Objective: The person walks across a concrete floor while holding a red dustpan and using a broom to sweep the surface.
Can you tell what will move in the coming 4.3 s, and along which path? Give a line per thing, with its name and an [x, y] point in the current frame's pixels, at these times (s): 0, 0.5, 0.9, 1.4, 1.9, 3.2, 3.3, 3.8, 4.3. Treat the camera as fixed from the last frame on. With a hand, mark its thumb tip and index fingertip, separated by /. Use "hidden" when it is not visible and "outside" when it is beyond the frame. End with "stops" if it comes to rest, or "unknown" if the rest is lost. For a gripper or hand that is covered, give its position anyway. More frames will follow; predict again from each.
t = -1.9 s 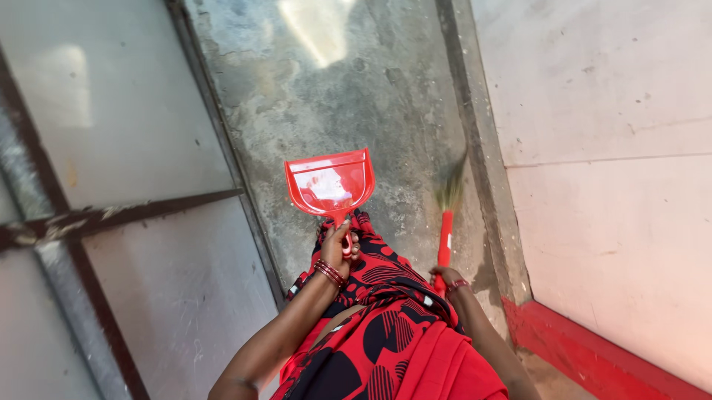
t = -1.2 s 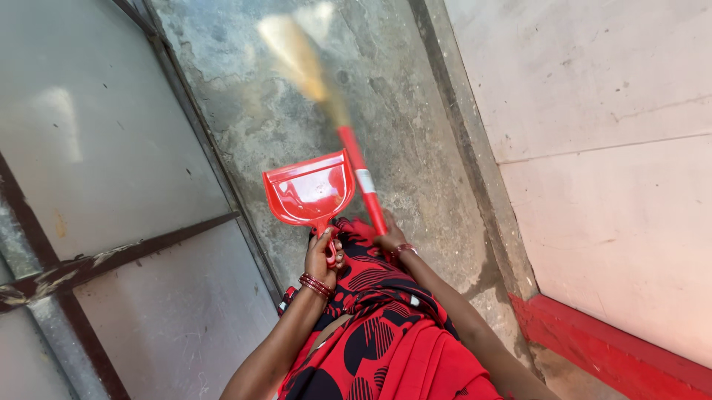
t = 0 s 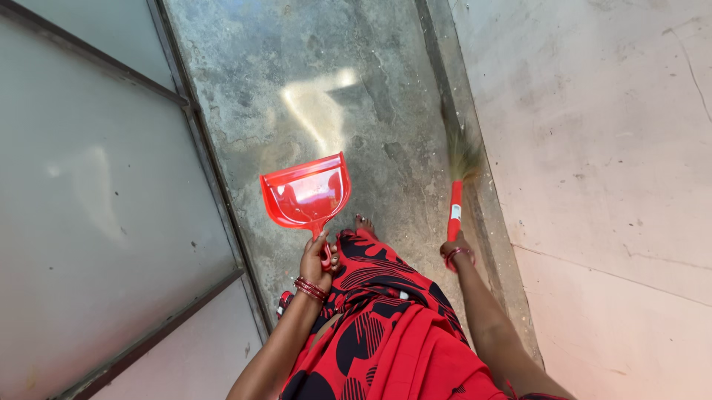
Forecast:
red plastic dustpan: [308, 196] [341, 146] [367, 92] [362, 39] [322, 37] [370, 86] [370, 84] [359, 68] [343, 25]
grass broom with red handle: [457, 183] [383, 151] [442, 97] [383, 34] [389, 7] outside outside [392, 62] outside
left hand: [323, 232]/[325, 233] [356, 180]/[355, 186] [379, 122]/[377, 125] [377, 70]/[378, 76] [356, 53]/[360, 61] [409, 80]/[411, 82] [410, 77]/[412, 80] [396, 56]/[397, 62] [380, 11]/[380, 19]
right hand: [442, 250]/[456, 224] [419, 211]/[412, 173] [433, 159]/[446, 137] [420, 105]/[420, 70] [417, 55]/[413, 49] outside outside [449, 13]/[436, 31] outside

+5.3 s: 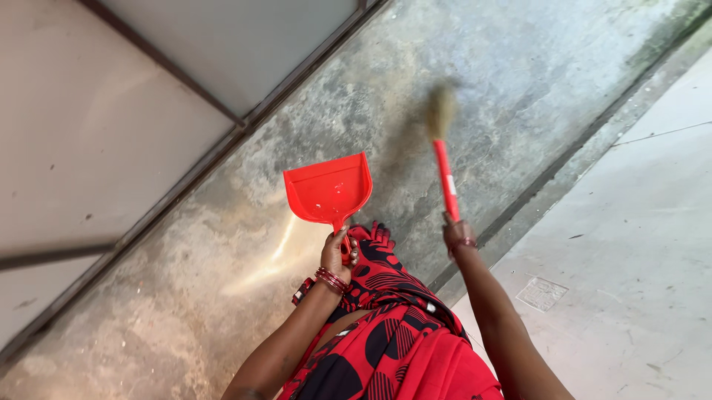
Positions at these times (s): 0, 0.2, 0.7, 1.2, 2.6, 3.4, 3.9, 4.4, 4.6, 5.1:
red plastic dustpan: [330, 194] [330, 172] [308, 136] [316, 87] outside outside outside outside outside outside
grass broom with red handle: [438, 142] [371, 167] [400, 136] [357, 120] [525, 27] [468, 31] outside outside outside outside
left hand: [344, 225]/[346, 230] [342, 202]/[342, 206] [319, 169]/[325, 172] [328, 120]/[332, 123] outside outside outside outside outside outside
right hand: [439, 222]/[439, 208] [408, 227]/[396, 212] [424, 186]/[419, 179] [426, 160]/[411, 158] [500, 98]/[509, 82] [436, 20]/[430, 32] outside outside outside outside/[622, 1]

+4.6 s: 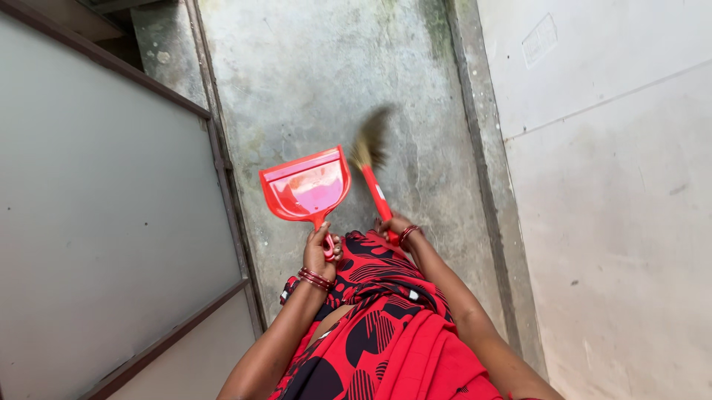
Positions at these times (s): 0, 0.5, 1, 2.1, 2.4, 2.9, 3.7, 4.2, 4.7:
red plastic dustpan: [307, 189] [362, 140] [391, 70] outside outside outside outside outside outside
grass broom with red handle: [366, 169] [441, 128] [390, 72] outside outside outside outside outside outside
left hand: [324, 223]/[328, 223] [376, 170]/[376, 175] [400, 99]/[400, 106] [357, 9]/[360, 18] outside outside outside outside outside
right hand: [372, 228]/[373, 207] [423, 197]/[430, 176] [425, 120]/[423, 103] outside outside outside outside outside outside

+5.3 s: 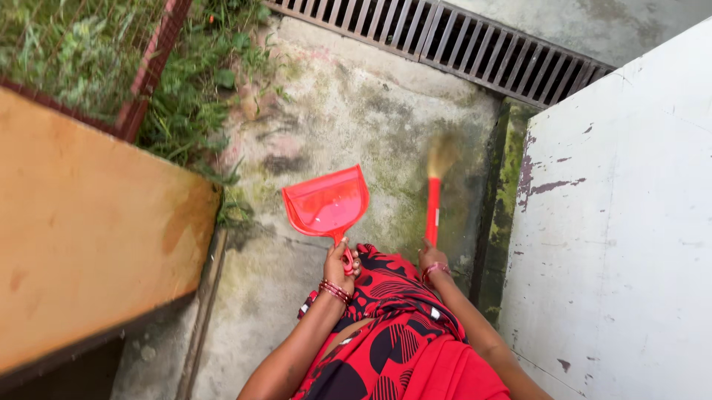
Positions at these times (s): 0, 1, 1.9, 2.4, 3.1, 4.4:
red plastic dustpan: [328, 206] [347, 33] outside outside outside outside
grass broom with red handle: [434, 180] [479, 61] outside outside outside outside
left hand: [343, 238]/[347, 238] [354, 67]/[357, 74] outside outside outside outside
right hand: [413, 244]/[418, 226] [454, 96]/[458, 91] outside outside outside outside

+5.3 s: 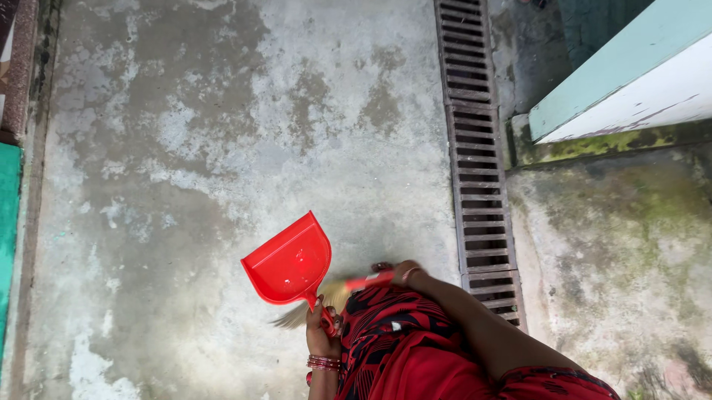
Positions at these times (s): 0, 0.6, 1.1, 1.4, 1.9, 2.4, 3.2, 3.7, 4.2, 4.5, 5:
red plastic dustpan: [290, 263] [276, 177] [251, 129] [241, 115] [248, 49] [266, 16] outside outside outside outside outside
grass broom with red handle: [349, 286] [407, 135] [282, 186] [360, 117] [290, 83] [374, 22] outside outside outside outside [366, 5]
left hand: [317, 301]/[321, 294] [290, 216]/[296, 218] [258, 168]/[267, 170] [246, 151]/[258, 153] [255, 80]/[265, 89] [265, 42]/[274, 52] outside outside outside outside [292, 22]/[299, 26]
right hand: [382, 282]/[391, 277] [404, 200]/[407, 184] [324, 205]/[332, 204] [356, 166]/[360, 156] [327, 111]/[317, 106] [377, 65]/[380, 58] [274, 7]/[274, 11] outside outside [366, 21]/[366, 16] [370, 74]/[373, 61]

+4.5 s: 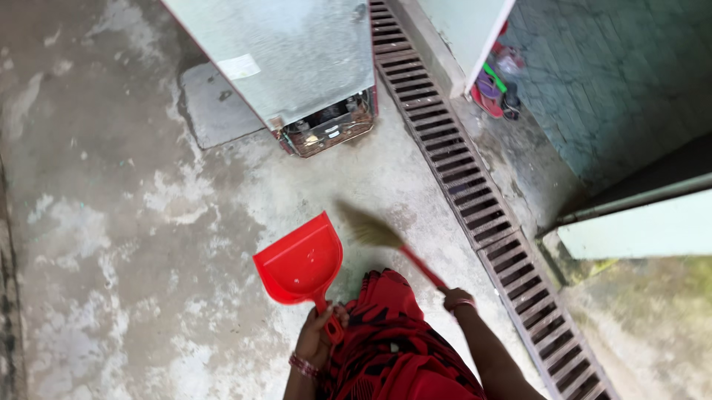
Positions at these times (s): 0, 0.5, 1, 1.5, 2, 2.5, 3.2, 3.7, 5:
red plastic dustpan: [301, 262] [362, 300] [423, 376] [539, 385] [567, 397] [678, 399] outside outside outside
grass broom with red handle: [402, 247] [423, 262] outside [560, 329] outside [617, 383] [564, 396] outside outside
left hand: [330, 304]/[333, 300] [383, 364]/[384, 352] outside outside outside outside outside outside outside
right hand: [440, 294]/[429, 277] [462, 346]/[454, 322] outside outside/[575, 388] outside outside/[610, 390] outside outside outside

